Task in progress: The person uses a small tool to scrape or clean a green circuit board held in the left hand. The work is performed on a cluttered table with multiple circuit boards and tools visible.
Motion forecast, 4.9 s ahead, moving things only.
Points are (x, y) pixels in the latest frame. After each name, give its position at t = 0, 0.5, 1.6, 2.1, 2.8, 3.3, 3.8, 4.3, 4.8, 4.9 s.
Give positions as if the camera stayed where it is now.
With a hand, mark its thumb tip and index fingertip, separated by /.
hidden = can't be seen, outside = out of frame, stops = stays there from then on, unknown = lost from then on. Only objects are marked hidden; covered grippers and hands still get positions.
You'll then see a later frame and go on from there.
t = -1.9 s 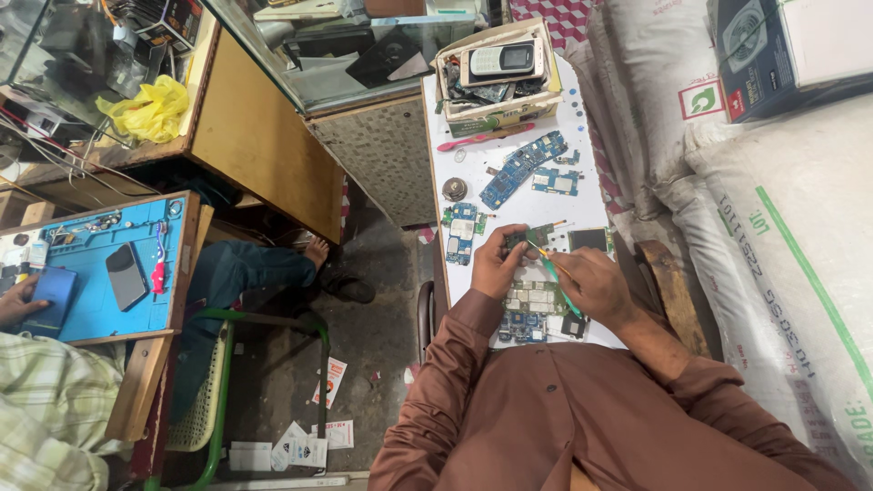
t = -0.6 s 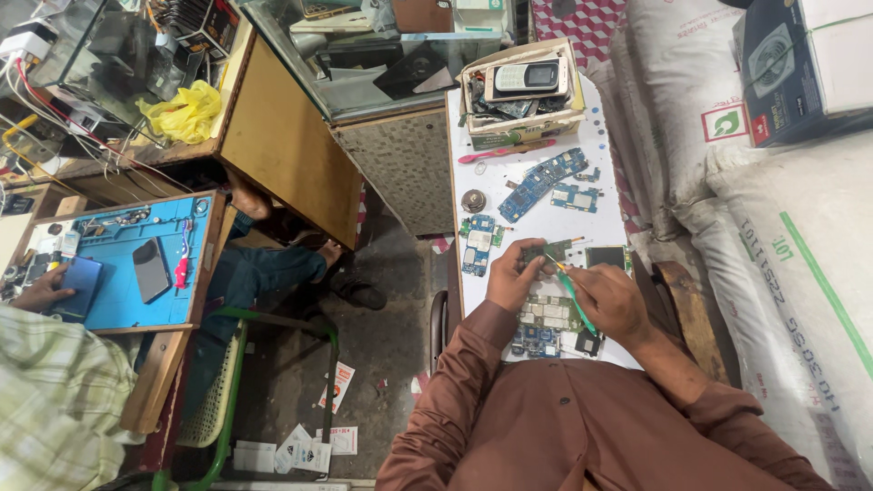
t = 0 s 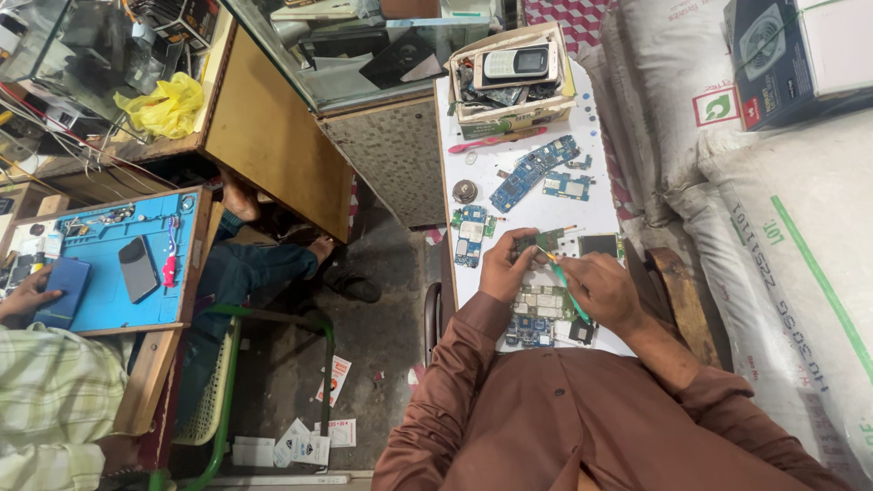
small yellow-orange screwdriver: (561, 267) (567, 265) (562, 257) (561, 254) (560, 255) (565, 253) stops
right hand: (566, 275)/(558, 259) (570, 273)/(566, 258) (567, 267)/(564, 249) (567, 266)/(564, 249) (569, 266)/(565, 248) stops

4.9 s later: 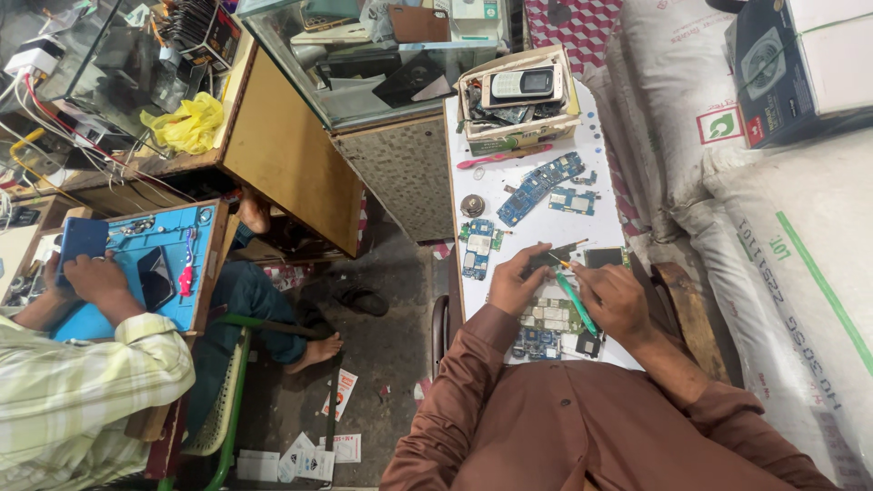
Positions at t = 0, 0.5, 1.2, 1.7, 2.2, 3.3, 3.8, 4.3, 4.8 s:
small yellow-orange screwdriver: (572, 269) (567, 273) (568, 275) (569, 269) (567, 272) (566, 273) (558, 276) stops
right hand: (579, 282)/(574, 264) (577, 284)/(571, 268) (573, 284)/(570, 271) (574, 284)/(571, 268) (571, 285)/(567, 272) stops

